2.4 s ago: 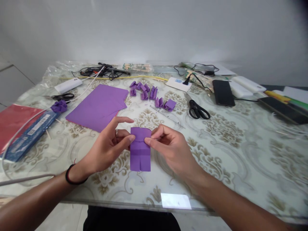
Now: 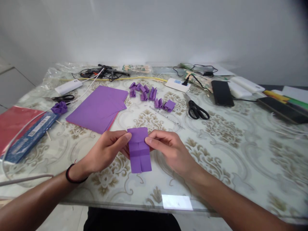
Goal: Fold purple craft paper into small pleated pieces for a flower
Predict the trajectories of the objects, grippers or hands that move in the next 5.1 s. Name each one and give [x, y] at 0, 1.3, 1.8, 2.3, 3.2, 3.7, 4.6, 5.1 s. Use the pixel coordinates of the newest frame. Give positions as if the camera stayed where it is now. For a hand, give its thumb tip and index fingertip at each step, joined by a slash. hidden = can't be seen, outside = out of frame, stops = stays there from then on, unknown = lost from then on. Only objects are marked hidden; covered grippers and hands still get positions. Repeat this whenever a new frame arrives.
small folded purple paper: [140, 150] [134, 142] [134, 134] [140, 145] [128, 141] [132, 144] [132, 147] [132, 142]
left hand: [134, 134]/[131, 152] [133, 135]/[129, 145] [129, 128]/[128, 136] [137, 143]/[138, 133] [130, 133]/[125, 135] [131, 138]/[134, 136] [132, 143]/[135, 144] [132, 134]/[132, 133]
right hand: [143, 138]/[148, 149] [140, 145]/[143, 130] [146, 144]/[138, 132] [142, 143]/[139, 141] [145, 143]/[133, 139] [139, 145]/[134, 138] [141, 149]/[138, 150] [138, 146]/[137, 148]

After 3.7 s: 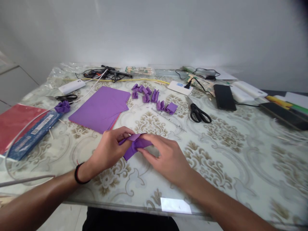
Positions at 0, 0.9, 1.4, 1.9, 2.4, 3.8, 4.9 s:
small folded purple paper: [134, 144] [134, 148] [134, 143] [141, 146] [142, 145] [150, 162] [149, 154]
left hand: [133, 139]/[136, 137] [134, 144]/[137, 145] [135, 135]/[134, 134] [135, 141]/[135, 136] [136, 145]/[139, 137] [143, 148]/[143, 152] [143, 147]/[141, 148]
right hand: [141, 146]/[137, 139] [143, 150]/[139, 151] [141, 147]/[140, 149] [148, 144]/[147, 135] [145, 146]/[147, 134] [145, 149]/[145, 150] [142, 146]/[144, 149]

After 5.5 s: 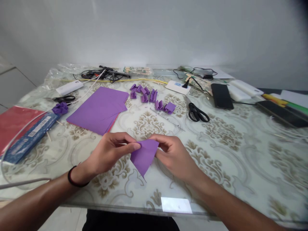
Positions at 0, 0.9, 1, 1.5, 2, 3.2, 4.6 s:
small folded purple paper: [144, 156] [141, 150] [141, 149] [141, 150] [142, 148] [140, 147] [138, 144]
left hand: [140, 144]/[137, 150] [137, 143]/[138, 144] [137, 142]/[137, 144] [138, 141]/[136, 147] [140, 144]/[136, 152] [136, 139]/[132, 148] [136, 141]/[127, 148]
right hand: [144, 145]/[143, 151] [143, 145]/[145, 149] [143, 144]/[145, 149] [143, 141]/[149, 151] [144, 140]/[152, 151] [144, 138]/[143, 145] [139, 143]/[152, 151]

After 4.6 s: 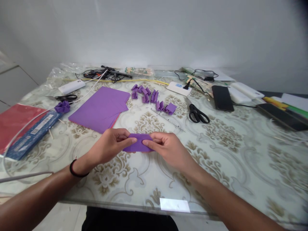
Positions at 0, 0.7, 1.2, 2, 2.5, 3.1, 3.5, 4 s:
small folded purple paper: [139, 143] [139, 152] [139, 145] [144, 158] [146, 159] [144, 153] [144, 154] [143, 158]
left hand: [137, 140]/[128, 147] [137, 140]/[135, 150] [139, 145]/[138, 145] [139, 145]/[140, 145] [135, 150]/[135, 148] [137, 141]/[135, 152] [138, 144]/[138, 152] [139, 147]/[140, 152]
right hand: [140, 142]/[153, 150] [142, 142]/[140, 147] [143, 143]/[146, 150] [146, 146]/[140, 145] [150, 145]/[148, 152] [154, 143]/[144, 148] [144, 145]/[143, 147] [143, 145]/[141, 151]

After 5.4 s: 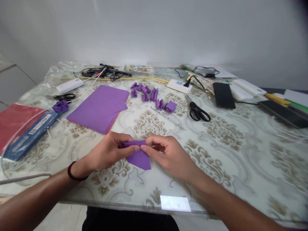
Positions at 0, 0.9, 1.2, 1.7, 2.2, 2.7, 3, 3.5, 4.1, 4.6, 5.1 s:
small folded purple paper: [139, 155] [137, 146] [141, 137] [141, 134] [141, 136] [136, 140] [139, 147] [138, 144] [138, 142] [140, 146] [140, 147]
left hand: [139, 146]/[131, 156] [136, 136]/[131, 132] [137, 145]/[136, 144] [141, 147]/[138, 147] [140, 147]/[130, 129] [143, 149]/[138, 142] [138, 141]/[137, 149] [139, 141]/[133, 144] [140, 140]/[138, 145] [141, 144]/[140, 149] [139, 146]/[139, 152]
right hand: [141, 146]/[146, 154] [136, 161]/[132, 156] [140, 147]/[140, 149] [142, 140]/[150, 148] [141, 142]/[155, 147] [139, 142]/[142, 146] [140, 146]/[143, 149] [140, 141]/[150, 141] [140, 143]/[143, 137] [142, 141]/[145, 145] [142, 141]/[145, 146]

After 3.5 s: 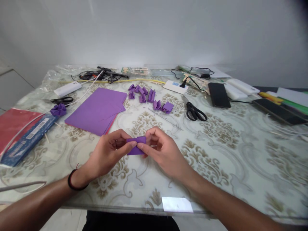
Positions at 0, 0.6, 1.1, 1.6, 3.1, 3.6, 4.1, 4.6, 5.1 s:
small folded purple paper: [136, 146] [136, 143] [137, 147] [137, 149] [138, 156] [140, 152] [139, 150] [144, 150] [142, 141]
left hand: [137, 142]/[131, 146] [137, 142]/[136, 147] [138, 146]/[138, 151] [137, 147]/[137, 154] [136, 147]/[137, 150] [137, 147]/[134, 143] [132, 152]/[142, 142] [135, 157]/[145, 135] [135, 141]/[141, 134]
right hand: [138, 143]/[148, 142] [138, 145]/[141, 138] [139, 142]/[143, 146] [140, 143]/[142, 148] [140, 147]/[141, 157] [140, 145]/[143, 146] [142, 145]/[143, 137] [146, 139]/[148, 139] [144, 145]/[145, 139]

